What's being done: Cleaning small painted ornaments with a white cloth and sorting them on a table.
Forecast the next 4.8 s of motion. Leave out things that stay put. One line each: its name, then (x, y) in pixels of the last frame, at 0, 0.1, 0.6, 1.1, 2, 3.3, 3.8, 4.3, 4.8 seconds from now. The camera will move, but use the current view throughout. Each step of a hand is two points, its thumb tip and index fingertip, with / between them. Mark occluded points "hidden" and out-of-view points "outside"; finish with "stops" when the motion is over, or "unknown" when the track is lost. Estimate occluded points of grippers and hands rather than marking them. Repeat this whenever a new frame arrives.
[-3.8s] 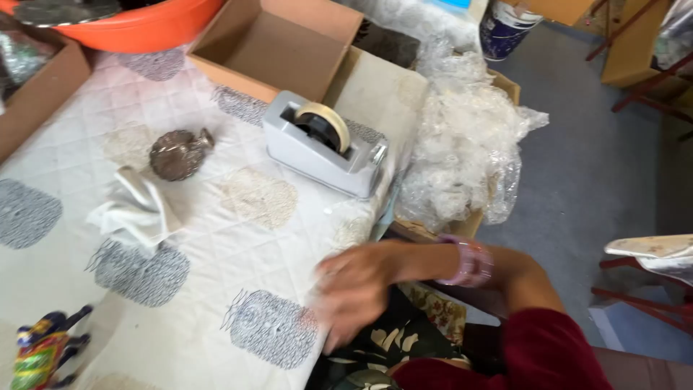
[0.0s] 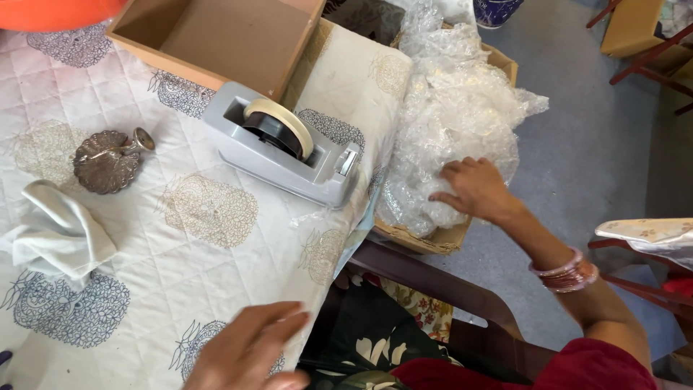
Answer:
clear bubble wrap piece: hidden (439, 201) (411, 181) (307, 225) outside outside outside outside outside
left hand: (316, 361)/(314, 319) (340, 357)/(330, 315) (387, 251)/(356, 181) (286, 243)/(280, 228) outside outside outside outside outside
right hand: (433, 199)/(440, 188) (433, 204)/(438, 192) (443, 181)/(436, 183) (356, 258)/(306, 198) outside outside outside outside outside

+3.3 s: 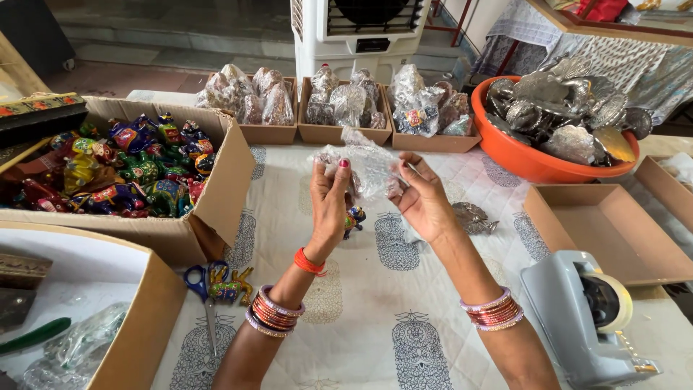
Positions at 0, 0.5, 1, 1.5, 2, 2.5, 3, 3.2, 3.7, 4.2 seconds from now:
clear bubble wrap piece: (366, 168) (358, 167) (357, 179) (350, 164) (356, 173) (361, 185) (355, 177) (354, 177) (361, 185) (357, 191)
left hand: (345, 165)/(345, 171) (366, 177)/(363, 167) (359, 172)/(357, 161) (354, 167)/(362, 170) (360, 178)/(370, 182) (369, 181)/(376, 189) (346, 172)/(360, 174) (349, 177)/(360, 180) (339, 176)/(334, 184) (325, 174)/(336, 176)
right hand: (401, 173)/(401, 161) (400, 183)/(399, 174) (401, 186)/(403, 183) (408, 185)/(387, 188) (403, 182)/(397, 178) (398, 188)/(390, 178) (418, 177)/(398, 180) (396, 206)/(379, 188) (387, 178)/(386, 177) (365, 210)/(369, 188)

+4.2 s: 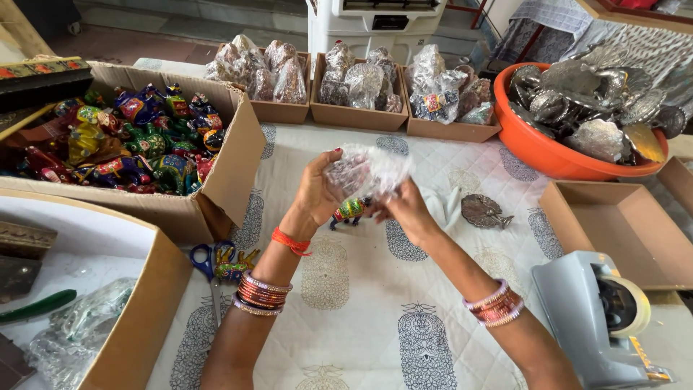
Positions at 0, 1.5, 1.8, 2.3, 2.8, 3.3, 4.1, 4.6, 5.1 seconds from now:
clear bubble wrap piece: (368, 172) (379, 209) (376, 216) (344, 201) (347, 202) (345, 208) (363, 209) (364, 211) (324, 169)
blue painted animal figurine with green saddle: (349, 210) (349, 210) (349, 210) (349, 210) (349, 210) (349, 210) (362, 193) (366, 198) (339, 172)
left hand: (336, 153)/(347, 156) (327, 183)/(374, 207) (342, 195)/(341, 195) (317, 181)/(309, 180) (320, 178)/(314, 173) (322, 186)/(312, 176) (362, 223)/(353, 182) (355, 222)/(352, 200) (319, 167)/(330, 167)
right hand: (376, 193)/(381, 171) (368, 160)/(373, 144) (375, 158)/(377, 151) (372, 170)/(374, 163) (371, 172)/(366, 168) (366, 184)/(361, 178) (369, 178)/(364, 174) (381, 175)/(378, 170) (410, 153)/(380, 161)

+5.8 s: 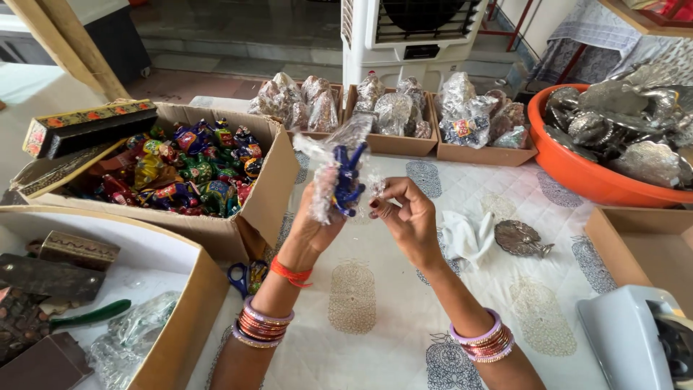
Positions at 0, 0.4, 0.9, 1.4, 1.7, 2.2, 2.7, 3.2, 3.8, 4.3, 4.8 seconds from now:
clear bubble wrap piece: (340, 165) (348, 170) (360, 183) (367, 184) (370, 183) (367, 180) (368, 180) (366, 184) (382, 175) (388, 197) (387, 208)
blue painted animal figurine with green saddle: (344, 182) (351, 187) (357, 193) (363, 192) (367, 193) (359, 183) (366, 182) (365, 183) (370, 189) (378, 204) (381, 210)
left hand: (331, 172)/(345, 168) (335, 180)/(336, 166) (345, 181)/(359, 170) (344, 193)/(349, 159) (360, 203)/(341, 154) (363, 192)/(329, 149) (368, 199)/(347, 156) (373, 203)/(351, 156) (372, 202)/(351, 151) (370, 219)/(367, 172) (374, 217)/(392, 189)
right hand: (373, 204)/(380, 199) (363, 211)/(369, 205) (371, 210)/(372, 207) (388, 201)/(387, 200) (389, 202)/(389, 199) (391, 204)/(391, 201) (384, 209)/(380, 202) (400, 204)/(370, 200) (425, 199)/(404, 188) (411, 223)/(413, 189) (423, 208)/(425, 202)

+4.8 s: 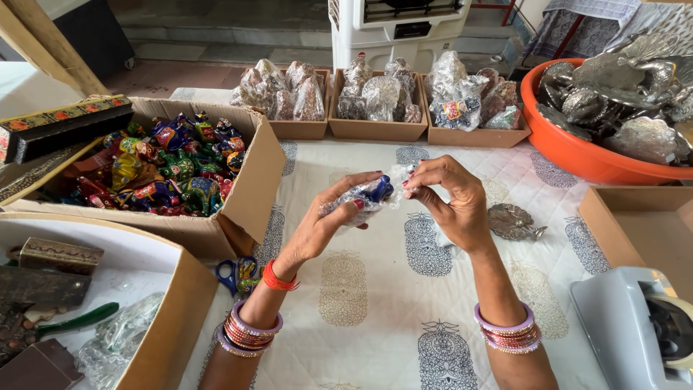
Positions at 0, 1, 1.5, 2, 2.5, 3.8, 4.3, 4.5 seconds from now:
clear bubble wrap piece: (370, 195) (377, 214) (378, 212) (378, 217) (395, 223) (401, 223) (388, 224) (388, 220)
blue painted animal figurine with green saddle: (364, 198) (374, 216) (375, 214) (376, 218) (390, 230) (395, 231) (384, 228) (382, 225)
left hand: (357, 206)/(376, 175) (368, 217)/(372, 175) (369, 214)/(363, 185) (376, 224)/(375, 197) (391, 250)/(416, 223) (391, 252)/(414, 221) (383, 239)/(404, 215) (381, 238)/(394, 215)
right hand: (408, 193)/(410, 187) (398, 192)/(404, 182) (406, 191)/(409, 173) (404, 206)/(396, 185) (404, 198)/(400, 192) (410, 195)/(407, 195) (428, 207)/(419, 204) (425, 215)/(418, 209)

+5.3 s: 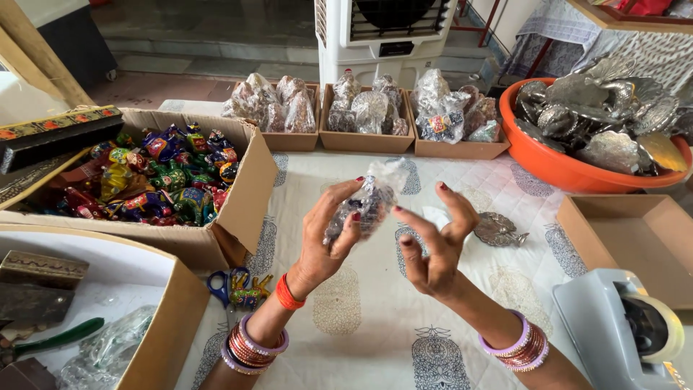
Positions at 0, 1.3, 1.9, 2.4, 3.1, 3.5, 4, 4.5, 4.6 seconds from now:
clear bubble wrap piece: (368, 198) (361, 221) (372, 236) (374, 241) (370, 245) (375, 248) (379, 252) stops
blue painted animal figurine with green saddle: (360, 211) (359, 230) (368, 241) (368, 250) (366, 255) (371, 255) (375, 259) stops
left hand: (356, 214)/(356, 183) (362, 225)/(360, 205) (379, 241)/(378, 221) (379, 244)/(378, 232) (371, 233)/(370, 235) (372, 234)/(371, 234) (373, 237)/(374, 240) (376, 240)/(376, 241) (379, 242)/(379, 241)
right hand: (398, 240)/(396, 209) (382, 232)/(385, 219) (390, 223)/(394, 219) (397, 218)/(396, 217) (383, 241)/(388, 217) (389, 235)/(392, 212) (398, 226)/(396, 213) (398, 227)/(395, 223) (400, 226)/(396, 226)

